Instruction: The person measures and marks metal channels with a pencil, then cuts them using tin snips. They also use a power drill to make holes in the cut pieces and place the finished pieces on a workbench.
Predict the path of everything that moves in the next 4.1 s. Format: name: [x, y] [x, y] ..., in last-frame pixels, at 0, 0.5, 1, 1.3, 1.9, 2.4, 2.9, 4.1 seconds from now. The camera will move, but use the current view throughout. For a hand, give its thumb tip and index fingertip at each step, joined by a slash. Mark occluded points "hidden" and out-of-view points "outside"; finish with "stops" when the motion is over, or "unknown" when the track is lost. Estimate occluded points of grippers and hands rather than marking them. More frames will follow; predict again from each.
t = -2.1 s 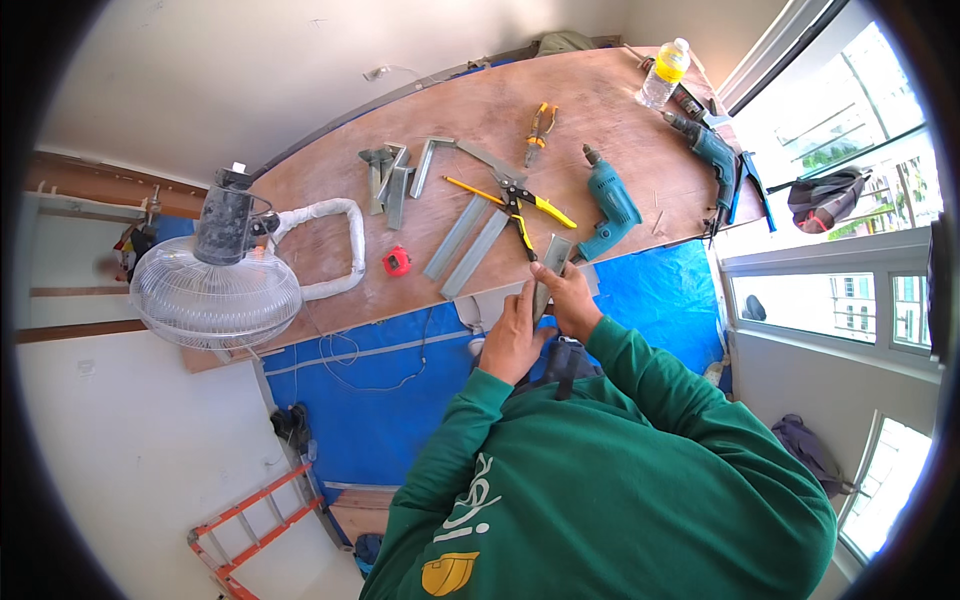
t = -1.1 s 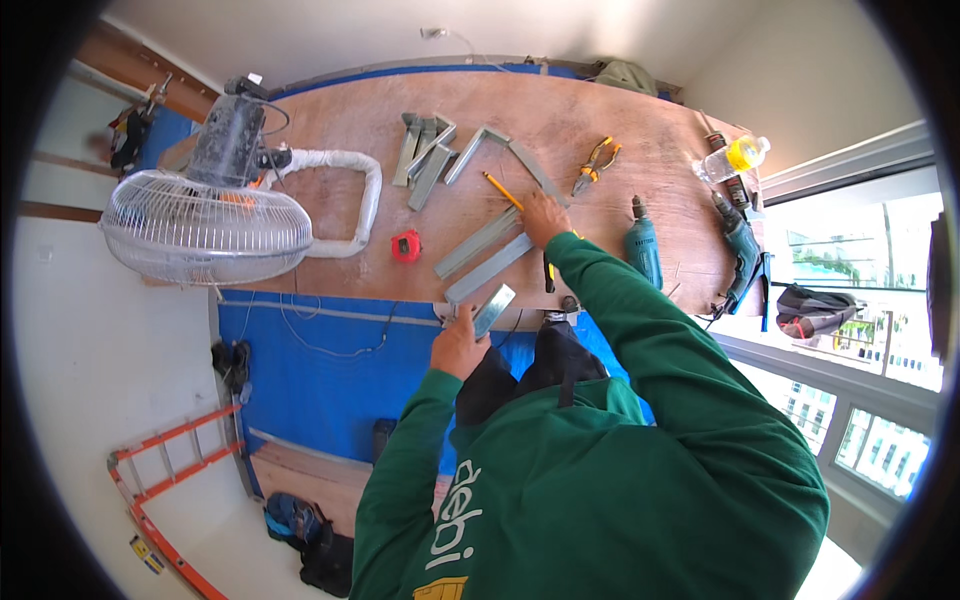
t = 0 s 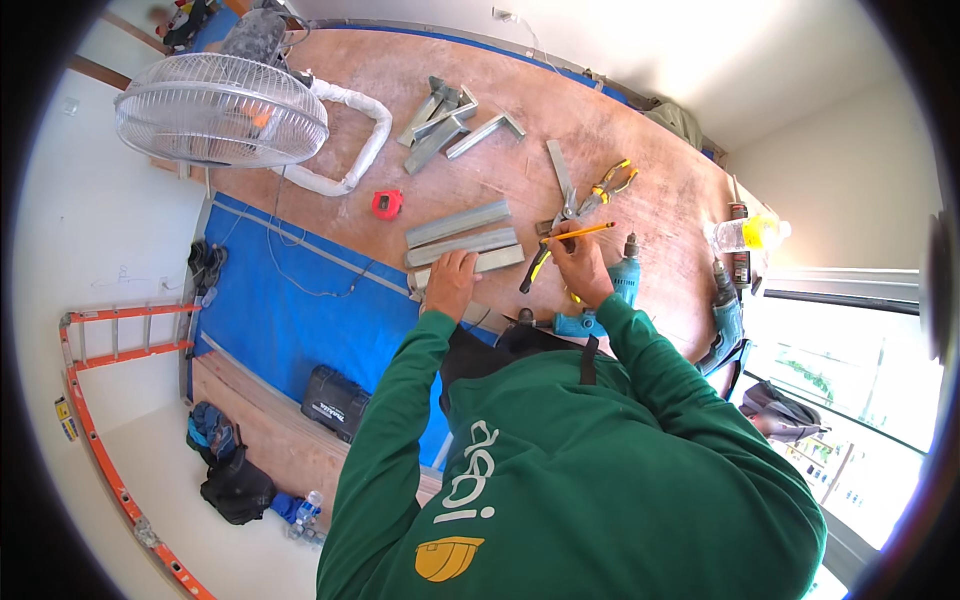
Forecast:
grey metal channel: [471, 265] [471, 263] [466, 266] [460, 268] [461, 267] [471, 263] [471, 273] [422, 198]
yellow pencil: [578, 232] [562, 250] [529, 252] [515, 251] [515, 252] [555, 226] [525, 257] [625, 113]
steel try square: [562, 180] [562, 180] [562, 180] [562, 180] [562, 180] [562, 180] [562, 180] [606, 105]
left hand: [478, 281]/[474, 255] [473, 280]/[470, 256] [472, 279]/[470, 258] [473, 280]/[471, 258] [473, 279]/[473, 258] [474, 283]/[471, 256] [473, 286]/[460, 263] [439, 215]/[410, 188]
right hand: [550, 243]/[555, 239] [535, 251]/[539, 249] [501, 259]/[504, 252] [497, 257]/[501, 251] [497, 256]/[501, 251] [533, 237]/[534, 238] [544, 264]/[548, 262] [595, 132]/[597, 130]

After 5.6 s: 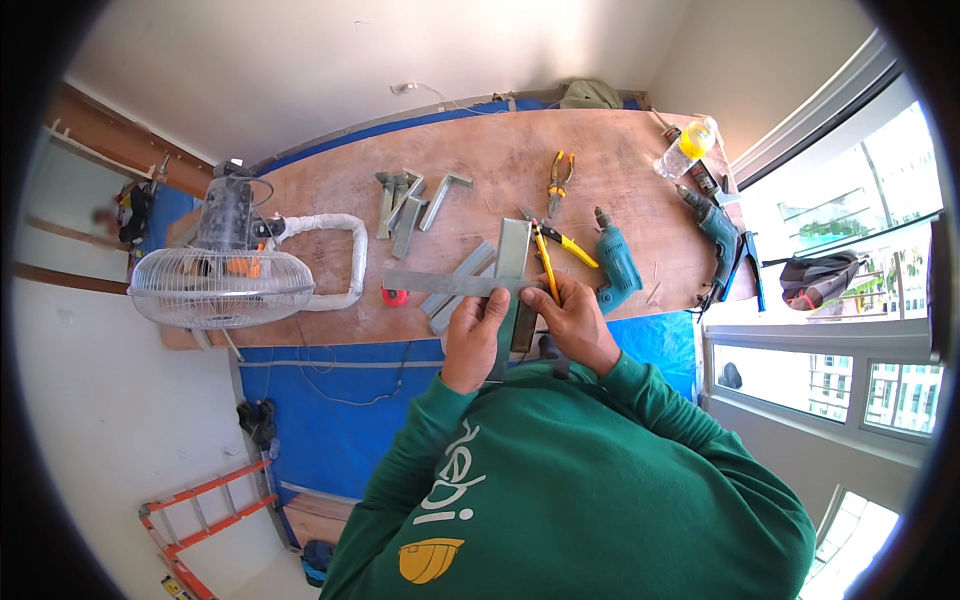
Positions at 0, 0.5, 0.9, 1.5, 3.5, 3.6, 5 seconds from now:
grey metal channel: [507, 285] [511, 284] [517, 282] [520, 275] [478, 275] [475, 274] [431, 310]
yellow pencil: [546, 264] [548, 265] [551, 264] [552, 259] [585, 266] [581, 263] [530, 187]
steel try square: [468, 285] [474, 281] [480, 276] [479, 271] [443, 269] [441, 266] [477, 207]
left hand: [501, 289]/[510, 288] [505, 287]/[509, 297] [510, 283]/[516, 286] [513, 276]/[517, 281] [477, 272]/[472, 295] [474, 271]/[468, 296] [433, 329]/[431, 321]
right hand: [525, 290]/[532, 296] [532, 288]/[538, 293] [537, 286]/[542, 293] [541, 281]/[544, 288] [549, 283]/[546, 276] [551, 280]/[551, 276] [579, 572]/[453, 542]

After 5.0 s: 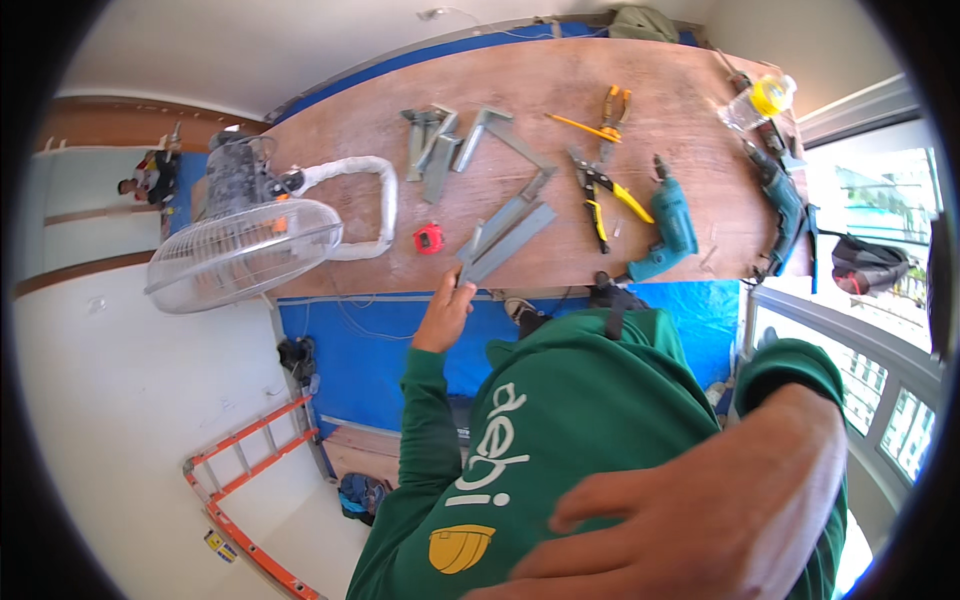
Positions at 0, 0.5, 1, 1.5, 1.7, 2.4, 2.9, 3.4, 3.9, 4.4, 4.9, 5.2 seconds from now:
grey metal channel: [466, 262] [464, 271] [456, 244] [488, 223] [500, 212] [530, 219] [542, 233] [545, 232] [567, 227] [540, 223] [499, 222] [508, 228]
yellow and black tin snips: [597, 187] [597, 187] [593, 178] [600, 256] [592, 275] [588, 273] [594, 282] [594, 280] [606, 277] [579, 259] [584, 274] [579, 262]
left hand: [468, 284]/[467, 272] [462, 293]/[456, 285] [463, 267]/[436, 243] [489, 239]/[469, 230] [504, 231]/[481, 223] [533, 236]/[513, 231] [544, 244]/[521, 241] [549, 245]/[526, 240] [577, 260]/[538, 238] [542, 242]/[519, 229] [503, 229]/[498, 215] [515, 226]/[510, 216]
right hand: outside [569, 262]/[599, 186] [599, 220]/[620, 175] [611, 303]/[602, 278] [612, 325]/[600, 285] [618, 313]/[606, 284] [608, 327]/[611, 291] [606, 324]/[612, 296] [608, 319]/[616, 307] [587, 293]/[596, 291] [600, 317]/[601, 288] [595, 308]/[600, 279]

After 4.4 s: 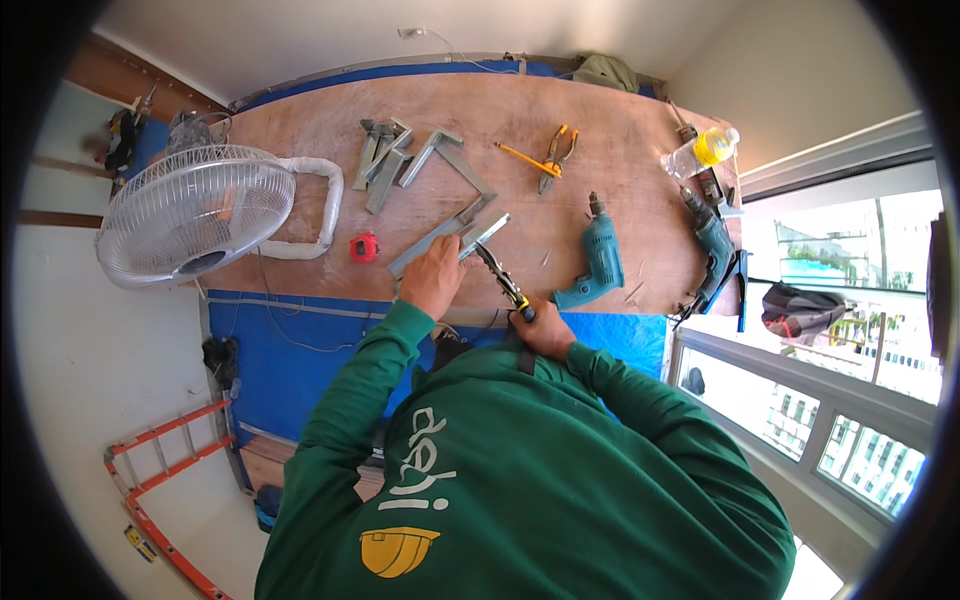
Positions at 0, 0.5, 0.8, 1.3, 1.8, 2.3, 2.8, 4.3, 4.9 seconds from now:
grey metal channel: [473, 243] [434, 238] [441, 243] [478, 249] [479, 255] [483, 247] [482, 236] [456, 302] [468, 310]
yellow and black tin snips: [507, 282] [510, 295] [507, 283] [518, 286] [522, 286] [524, 280] [521, 275] [642, 217] [636, 226]
left hand: [472, 261]/[452, 247] [436, 245]/[433, 231] [448, 241]/[445, 232] [459, 269]/[463, 239] [462, 285]/[468, 236] [465, 279]/[469, 234] [464, 269]/[467, 227] [444, 287]/[471, 286] [478, 329]/[456, 308]
right hand: [512, 316]/[521, 316] [523, 338]/[526, 311] [519, 328]/[526, 302] [524, 321]/[530, 297] [528, 315]/[532, 285] [527, 304]/[533, 284] [522, 298]/[533, 289] [632, 242]/[668, 218] [586, 268]/[586, 275]

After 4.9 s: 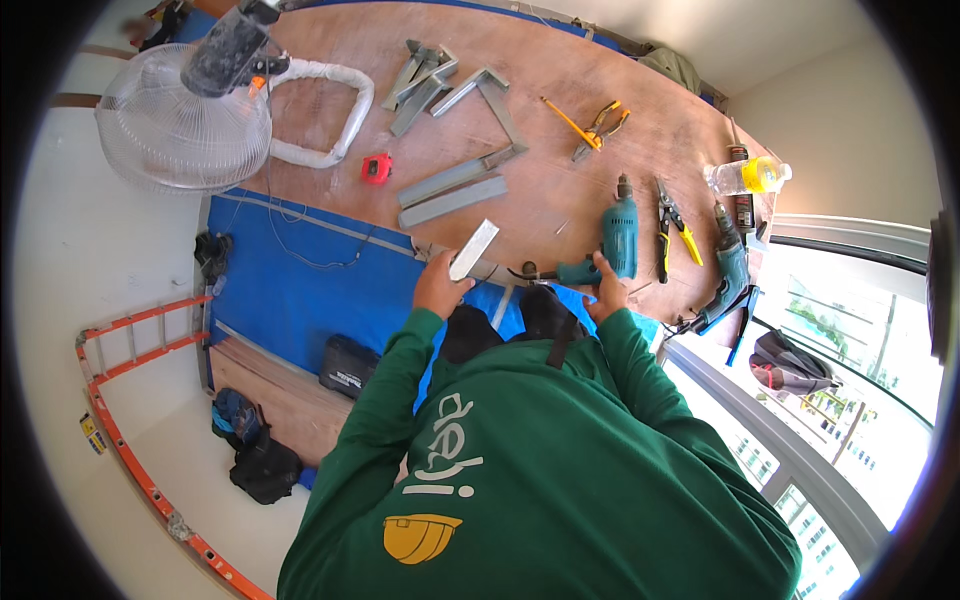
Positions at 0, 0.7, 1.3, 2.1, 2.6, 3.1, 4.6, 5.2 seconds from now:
grey metal channel: [466, 258] [477, 253] [483, 247] [489, 238] stops
teal power drill: [618, 240] [617, 241] [508, 258] [497, 245] [483, 239] [478, 256] [497, 240] [495, 236]
left hand: [472, 281]/[454, 253] [479, 270]/[461, 257] [486, 266]/[468, 252] [494, 259]/[475, 244] stops
right hand: [598, 251]/[595, 258] [625, 267]/[637, 249] [538, 280]/[549, 236] [526, 262]/[531, 218] [514, 248]/[513, 210] [516, 268]/[507, 236] [526, 256]/[518, 215] [522, 251]/[515, 214]

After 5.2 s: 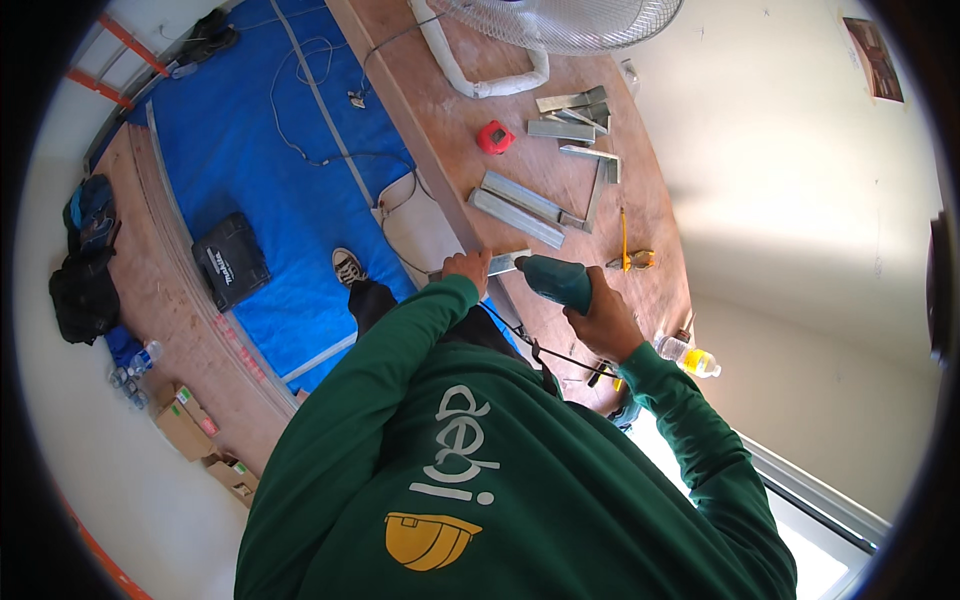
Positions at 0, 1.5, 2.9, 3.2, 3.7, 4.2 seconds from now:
grey metal channel: [495, 264] [495, 263] [461, 248] [508, 249] [514, 253] [411, 262]
teal power drill: [558, 282] [558, 280] [595, 300] [585, 298] stops
left hand: [482, 279]/[481, 252] [485, 267]/[482, 257] [476, 261]/[454, 250] [507, 266]/[488, 271] [515, 261]/[497, 273] [419, 283]/[400, 272]
right hand: [570, 309]/[584, 281] [573, 308]/[583, 276] [577, 312]/[572, 303] [564, 314]/[563, 311] [580, 346]/[621, 343] [614, 274]/[629, 260]

